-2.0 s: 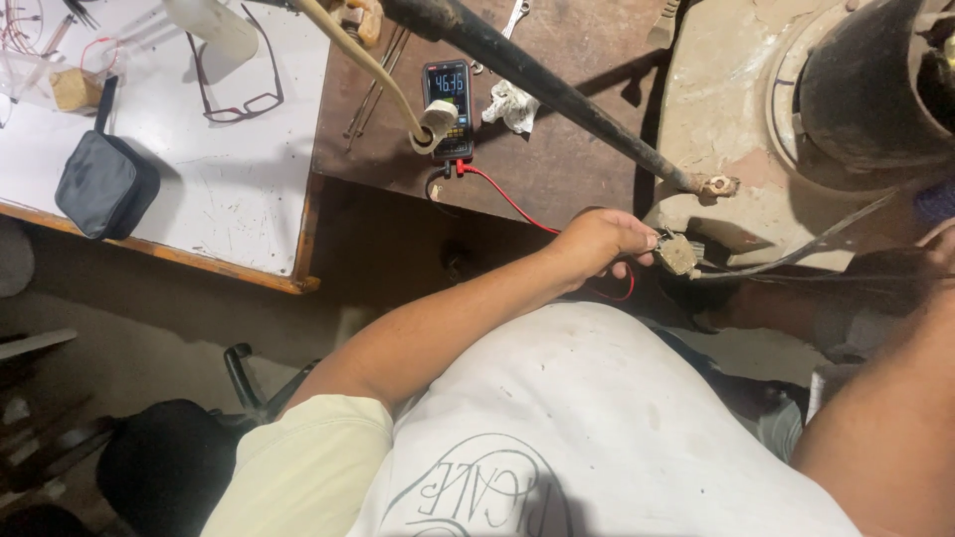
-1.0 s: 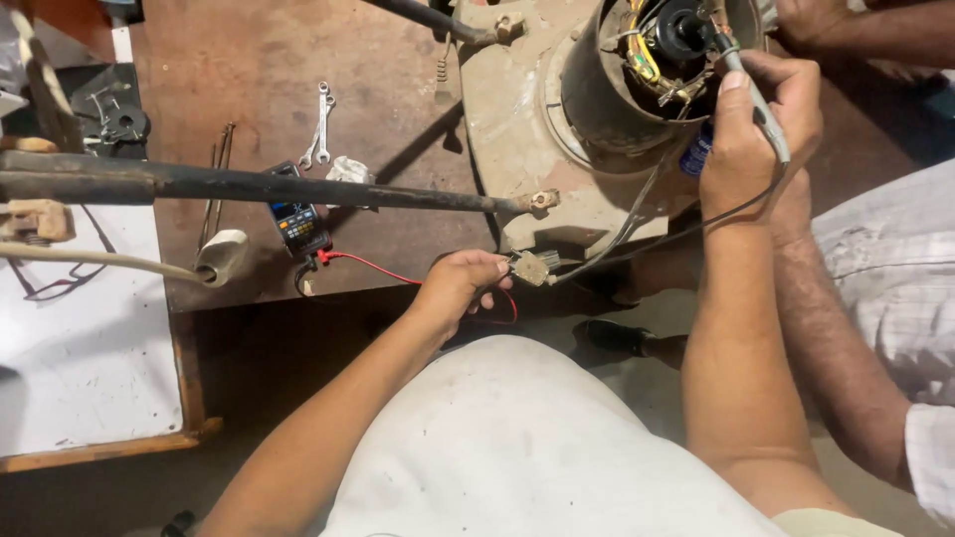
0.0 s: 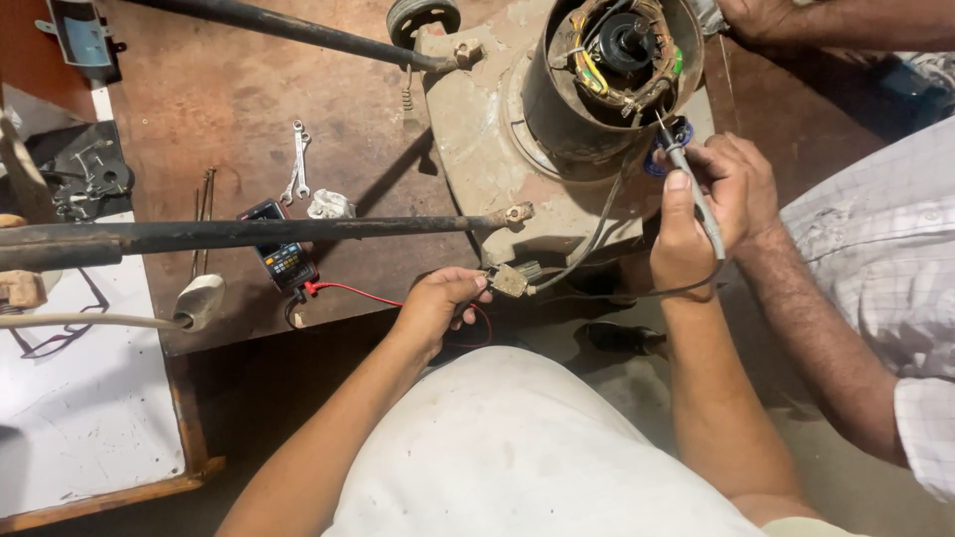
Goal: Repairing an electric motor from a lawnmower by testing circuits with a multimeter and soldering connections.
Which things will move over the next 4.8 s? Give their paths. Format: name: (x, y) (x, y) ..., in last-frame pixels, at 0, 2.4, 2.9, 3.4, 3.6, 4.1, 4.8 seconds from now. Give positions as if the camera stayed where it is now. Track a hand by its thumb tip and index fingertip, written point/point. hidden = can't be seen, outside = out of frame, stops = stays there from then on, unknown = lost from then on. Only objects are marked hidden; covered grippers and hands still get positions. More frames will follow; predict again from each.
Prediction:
grey multimeter probe with black lead: (692, 189) (713, 209) (679, 277) (672, 252) (649, 238) (642, 231) (670, 235)
dirty beige power plug on grey cord: (509, 280) (505, 285) (501, 281) (500, 280) (498, 287) (490, 283) (501, 280)
left hand: (483, 282)/(485, 278) (482, 283)/(485, 281) (475, 281)/(478, 280) (475, 276)/(478, 275) (475, 283)/(476, 284) (465, 279)/(464, 279) (477, 280)/(480, 281)
right hand: (680, 173)/(693, 153) (699, 191)/(694, 177) (659, 255)/(670, 241) (647, 231)/(649, 224) (616, 219)/(620, 214) (614, 214)/(618, 211) (639, 209)/(652, 206)

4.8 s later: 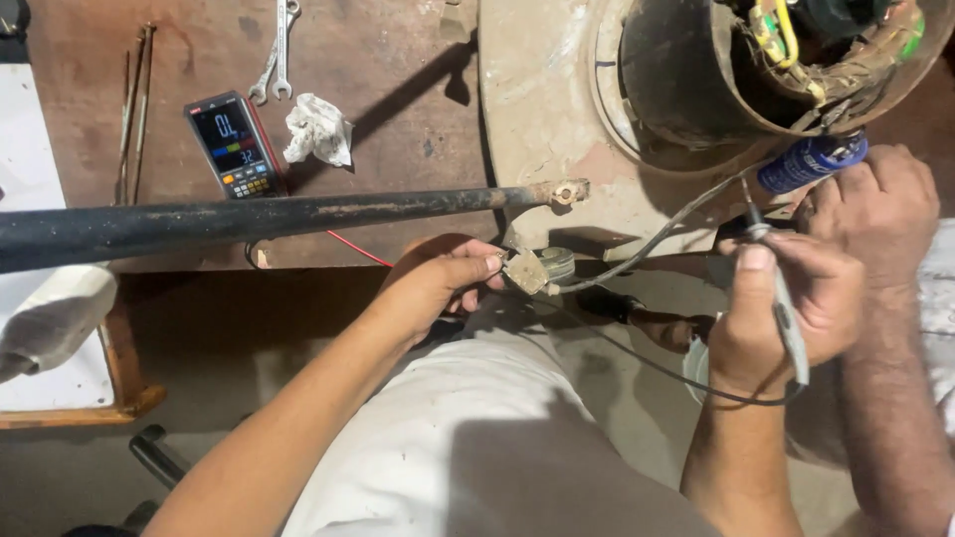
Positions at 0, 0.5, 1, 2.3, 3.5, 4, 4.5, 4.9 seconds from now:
grey multimeter probe with black lead: (779, 295) (664, 212) (668, 215) (661, 184) (672, 208) (658, 206) (649, 210) (648, 207)
red multimeter probe with red lead: (477, 268) (488, 263) (492, 263) (503, 259) (503, 258) (498, 254) (488, 257) (487, 259)
dirty beige power plug on grey cord: (525, 272) (540, 261) stops
left hand: (496, 267)/(499, 267) (508, 263)/(512, 255) (513, 263)/(516, 257) (514, 253)/(524, 252) (519, 253)/(524, 253) (513, 252)/(519, 255) (514, 258)/(518, 253) (511, 260)/(516, 255)
right hand: (749, 249)/(763, 246) (646, 174)/(650, 162) (650, 176)/(650, 164) (650, 173)/(624, 194) (648, 179)/(648, 161) (638, 175)/(643, 158) (632, 178)/(636, 164) (634, 175)/(634, 163)

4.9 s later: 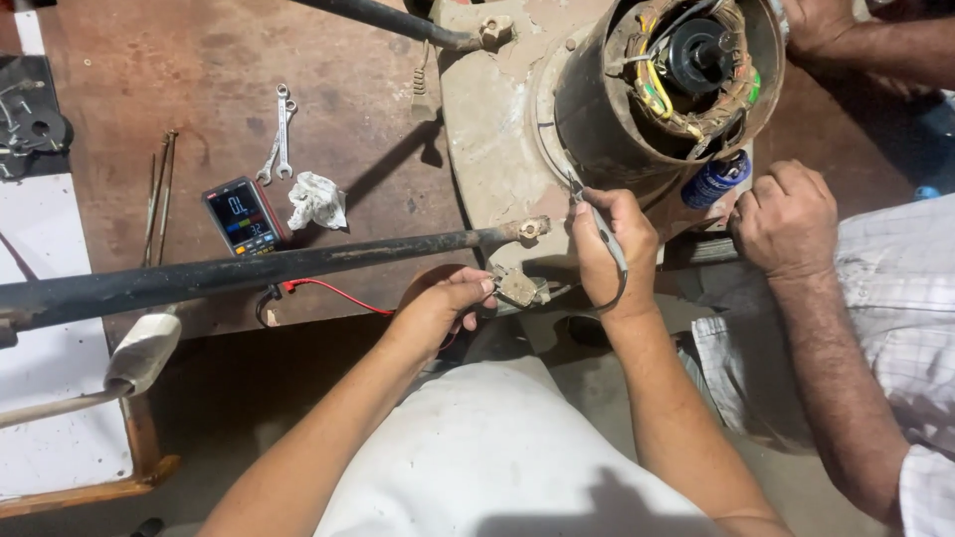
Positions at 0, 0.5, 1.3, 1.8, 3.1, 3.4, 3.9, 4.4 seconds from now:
grey multimeter probe with black lead: (601, 230) (605, 231) (616, 225) (602, 239) (531, 307) (600, 249) (596, 225) (604, 223)
right hand: (585, 205)/(585, 196) (587, 204)/(588, 193) (593, 203)/(595, 189) (580, 215)/(580, 196) (505, 310)/(519, 276) (576, 234)/(579, 194) (574, 194)/(585, 185) (574, 193)/(581, 179)

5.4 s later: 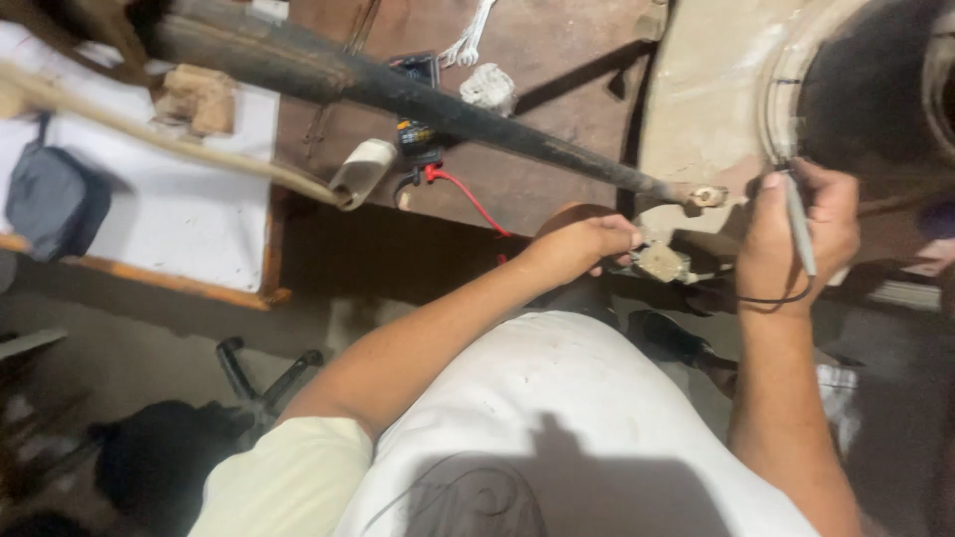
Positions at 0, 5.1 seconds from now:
dirty beige power plug on grey cord: (661, 263) (649, 279)
left hand: (641, 237)/(640, 250) (625, 255)/(629, 261)

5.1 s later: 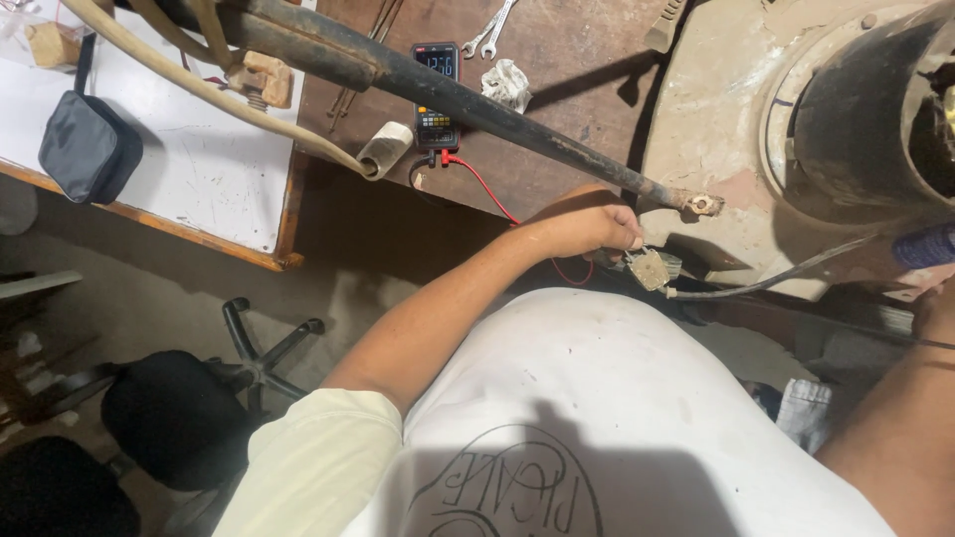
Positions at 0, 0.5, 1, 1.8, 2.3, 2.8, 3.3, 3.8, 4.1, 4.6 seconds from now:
grey multimeter probe with black lead: hidden hidden hidden hidden hidden (840, 378) (663, 349) (714, 343) (705, 324) (656, 317)
red multimeter probe with red lead: (619, 236) (616, 233) (615, 229) (620, 223) (626, 224) (537, 243) (494, 144) (538, 118) (599, 248) (511, 109)
crumpled white tissue: (506, 85) (506, 85) (506, 85) (506, 85) (506, 85) (506, 85) (506, 85) (556, 141) (616, 267) (593, 19)
left hand: (629, 245)/(632, 252) (633, 246)/(634, 251) (638, 237)/(633, 239) (642, 233)/(637, 235) (650, 227)/(658, 224) (576, 241)/(588, 228) (508, 146)/(502, 121) (567, 143)/(565, 128) (619, 275)/(625, 268) (557, 82)/(550, 38)

